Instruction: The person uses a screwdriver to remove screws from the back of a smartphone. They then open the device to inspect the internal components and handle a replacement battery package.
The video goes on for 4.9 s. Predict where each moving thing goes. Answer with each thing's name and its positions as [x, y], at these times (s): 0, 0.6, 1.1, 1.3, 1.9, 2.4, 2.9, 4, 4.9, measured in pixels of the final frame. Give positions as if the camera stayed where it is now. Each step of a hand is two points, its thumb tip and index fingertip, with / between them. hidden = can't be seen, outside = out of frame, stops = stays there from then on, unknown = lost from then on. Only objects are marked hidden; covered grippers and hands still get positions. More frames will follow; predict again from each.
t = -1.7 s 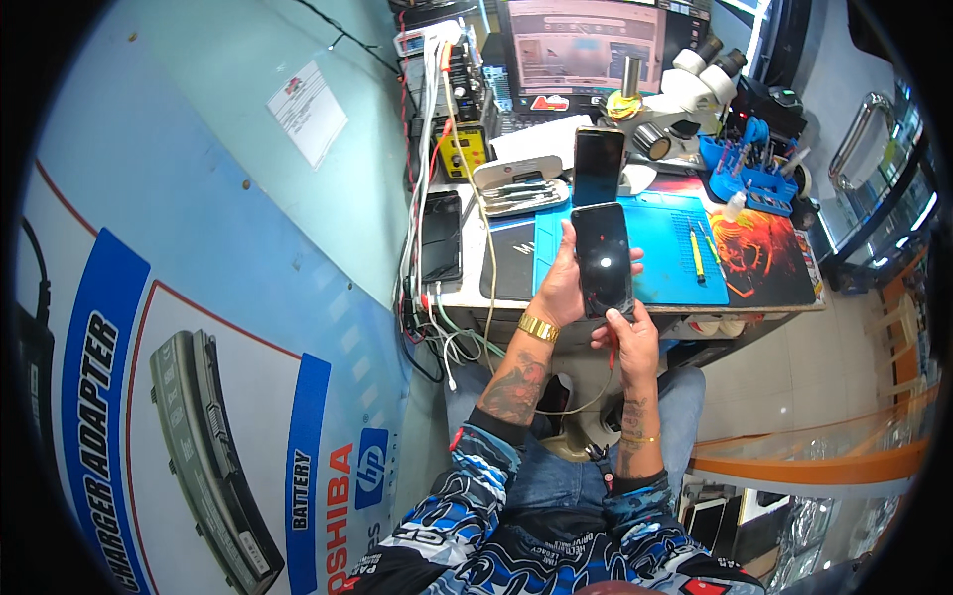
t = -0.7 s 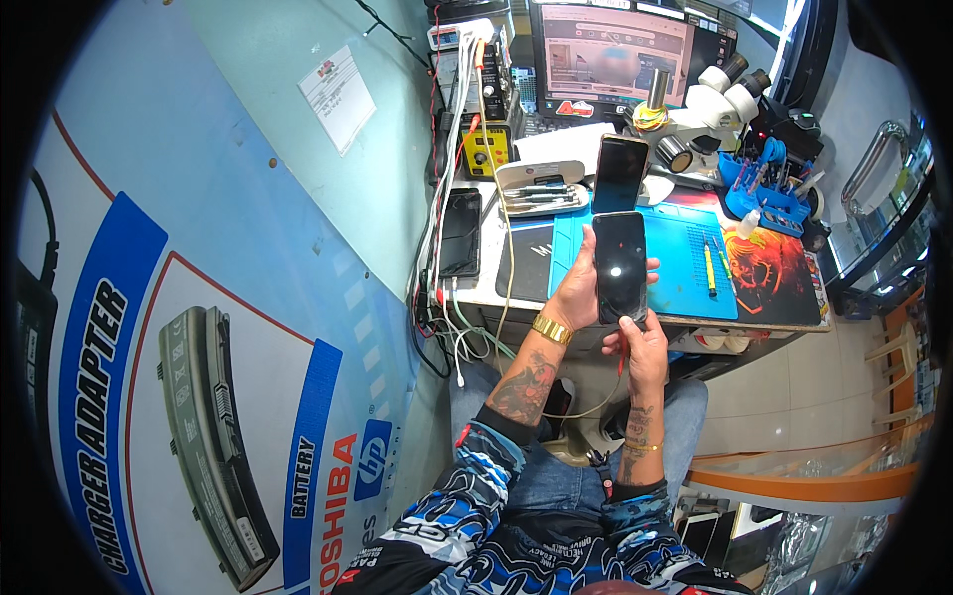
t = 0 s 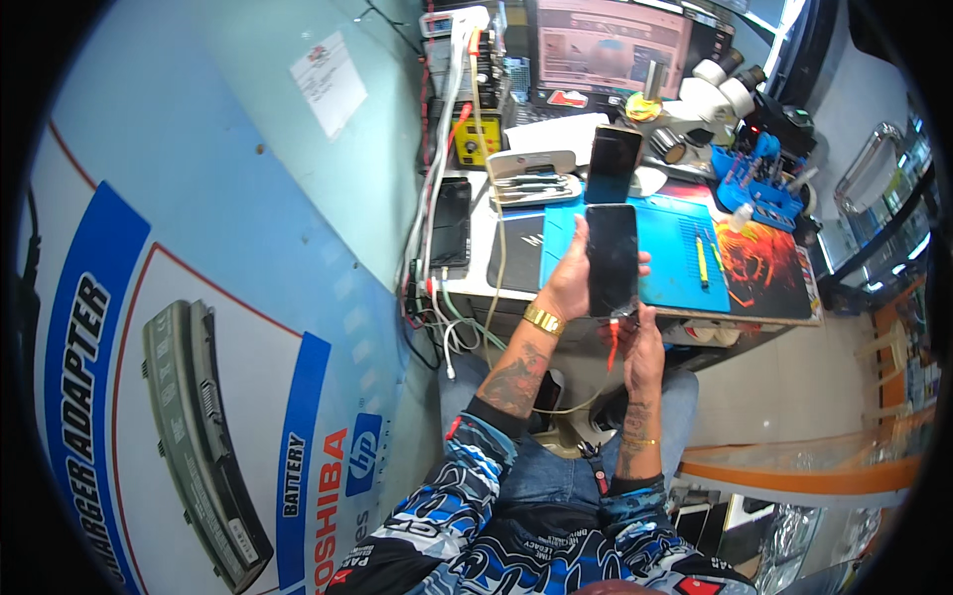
right hand: [653, 309]/[623, 295] [650, 306]/[622, 295] [643, 306]/[618, 301] [637, 306]/[618, 301] [632, 311]/[619, 300] [627, 314]/[619, 301] [626, 315]/[620, 300] [617, 322]/[633, 299] [616, 310]/[610, 316]

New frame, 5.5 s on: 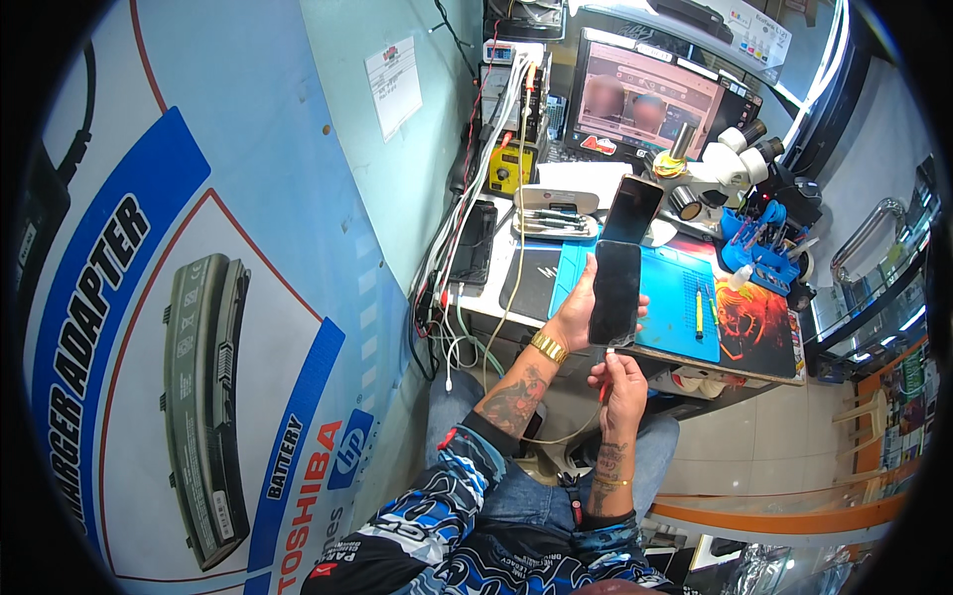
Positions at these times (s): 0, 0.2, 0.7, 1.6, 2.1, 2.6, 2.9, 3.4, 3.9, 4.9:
left hand: [585, 253]/[640, 281] [586, 254]/[640, 282] [587, 254]/[639, 280] [588, 255]/[642, 280] [589, 254]/[641, 280] [586, 254]/[638, 279] [581, 255]/[633, 268] [574, 252]/[627, 268] [571, 251]/[625, 268] [578, 253]/[636, 276]
right hand: [615, 354]/[608, 357] [616, 353]/[608, 356] [612, 356]/[604, 359] [612, 353]/[603, 353] [611, 351]/[604, 353] [612, 349]/[606, 353] [614, 347]/[606, 352] [612, 346]/[603, 347] [615, 345]/[606, 342] [668, 326]/[648, 323]

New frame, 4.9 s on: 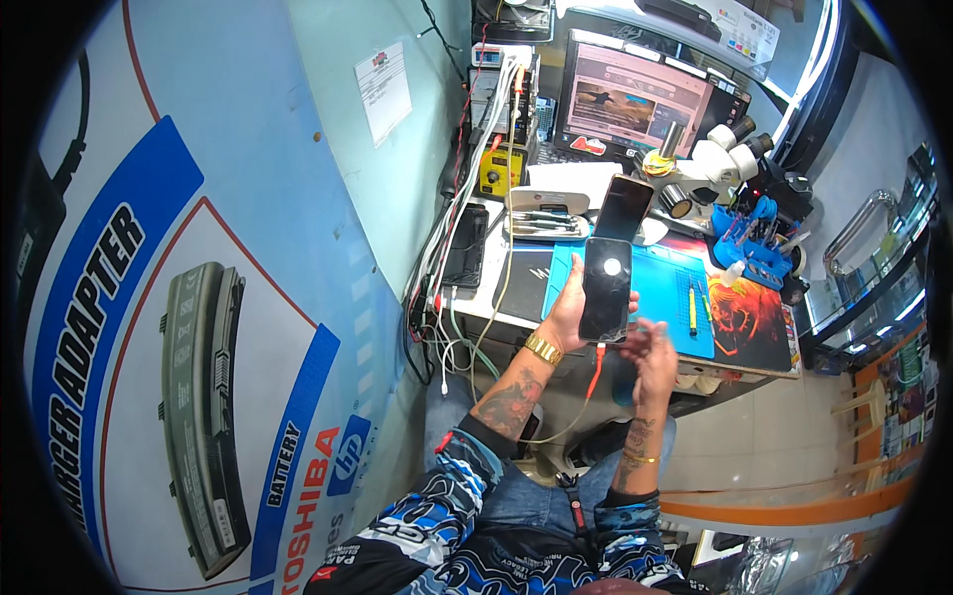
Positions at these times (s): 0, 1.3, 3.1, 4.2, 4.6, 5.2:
gray smartphone with black screen: [606, 290] [607, 290] [607, 290] [594, 286] [601, 287] [597, 308]
green-handled metal pry tool: [707, 308] [707, 308] [707, 308] [707, 308] [707, 308] [712, 364]
left hand: [570, 254]/[628, 275] [573, 255]/[629, 274] [572, 255]/[628, 274] [570, 249]/[615, 274] [577, 254]/[620, 269] [596, 284]/[606, 289]
right hand: [662, 324]/[642, 321] [664, 327]/[668, 320] [610, 338]/[599, 350] [473, 463]/[476, 450] [714, 311]/[719, 306] [713, 361]/[706, 342]

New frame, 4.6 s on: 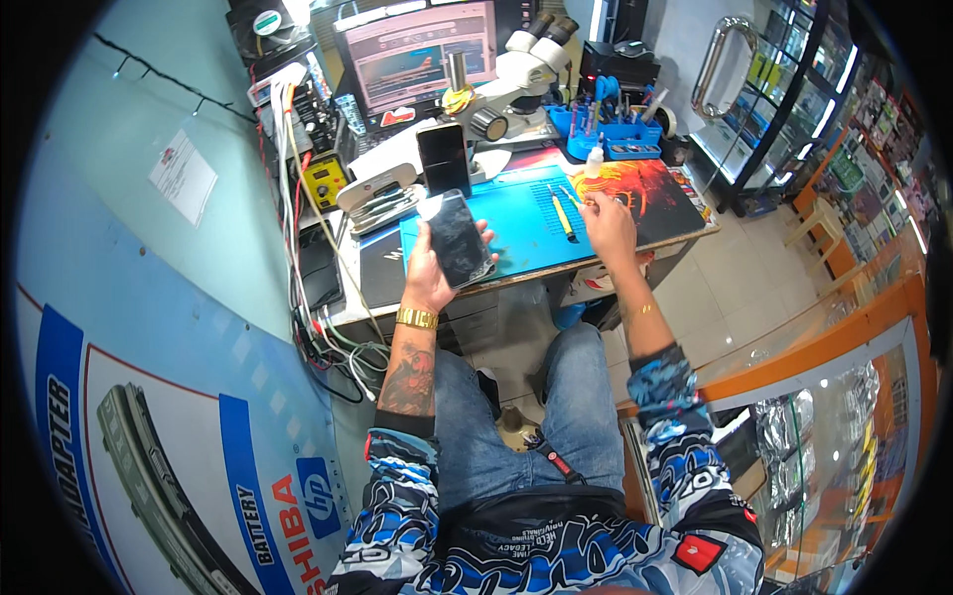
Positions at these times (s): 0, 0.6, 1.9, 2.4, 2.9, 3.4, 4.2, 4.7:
gray smartphone with black screen: [456, 239] [452, 262] [523, 418] [528, 442] [520, 446] [527, 443] [545, 447] [545, 447]
green-handled metal pry tool: [573, 202] [591, 260] [591, 411] [584, 407] [571, 431] [576, 428] [594, 416] [580, 435]
left hand: [418, 222]/[466, 214] [437, 242]/[455, 240] [498, 424]/[504, 407] [519, 440]/[523, 423] [516, 450]/[520, 429] [529, 443]/[532, 419] [537, 418]/[549, 422] [537, 426]/[537, 406]
right hand: [584, 205]/[589, 199] [595, 255]/[578, 241] [568, 419]/[576, 424] [576, 405]/[565, 404] [547, 439]/[540, 432] [552, 431]/[548, 424] [583, 425]/[575, 425] [558, 437]/[556, 432]

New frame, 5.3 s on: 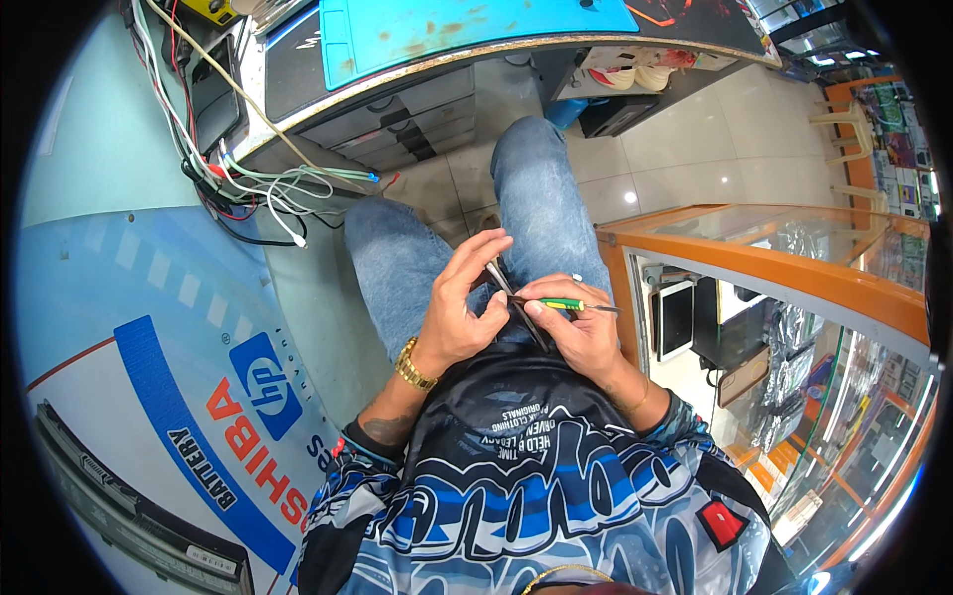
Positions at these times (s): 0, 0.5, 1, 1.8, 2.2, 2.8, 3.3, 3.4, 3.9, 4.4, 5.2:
gray smartphone with black screen: [517, 305] [519, 301] [519, 298] [521, 288] [536, 288] [540, 295] [545, 280] [546, 283] [548, 290] [549, 294] [570, 296]
green-handled metal pry tool: [561, 303] [576, 306] [578, 307] [596, 270] [591, 223] [600, 222] [615, 261] [617, 260] [610, 281] [612, 286] [637, 305]
left hand: [494, 295]/[509, 240] [508, 292]/[506, 235] [523, 294]/[511, 233] [536, 285]/[512, 230] [545, 246]/[524, 220] [567, 239]/[544, 226] [559, 273]/[547, 250] [559, 278]/[547, 251] [557, 286]/[550, 258] [558, 292]/[554, 260] [584, 304]/[576, 247]
right hand: [529, 307]/[527, 297] [539, 304]/[539, 294] [543, 298]/[543, 289] [568, 274]/[560, 264] [574, 223]/[562, 221] [587, 220]/[575, 220] [588, 257]/[582, 250] [594, 258]/[586, 249] [577, 278]/[578, 265] [580, 283]/[579, 272] [608, 298]/[609, 290]

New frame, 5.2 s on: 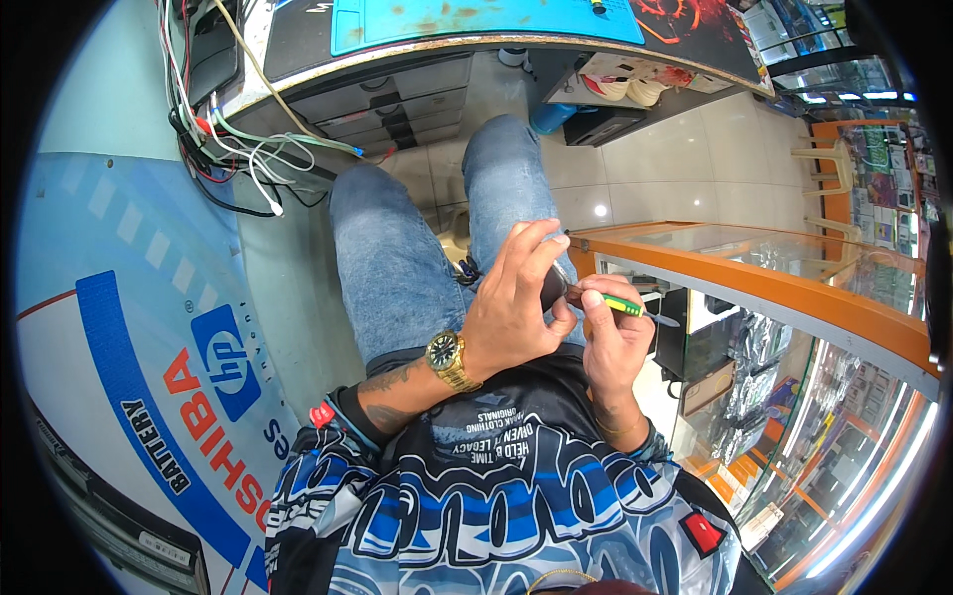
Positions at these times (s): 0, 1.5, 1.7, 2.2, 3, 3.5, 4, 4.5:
gray smartphone with black screen: [549, 289] [501, 286] [499, 289] [510, 291] [529, 295] [531, 296] [512, 303] [506, 299]
green-handled metal pry tool: [615, 303] [595, 289] [593, 284] [602, 279] [600, 270] [600, 283] [585, 288] [580, 293]
left hand: [562, 299]/[562, 239] [538, 312]/[546, 249] [531, 311]/[549, 247] [535, 310]/[572, 240] [533, 316]/[575, 249] [533, 316]/[554, 274] [523, 333]/[531, 282] [523, 334]/[542, 304]
right hand: [586, 295]/[587, 287] [567, 286]/[561, 281] [569, 283]/[564, 278] [577, 274]/[573, 269] [583, 269]/[574, 265] [576, 277]/[573, 272] [555, 286]/[554, 277] [547, 288]/[548, 279]

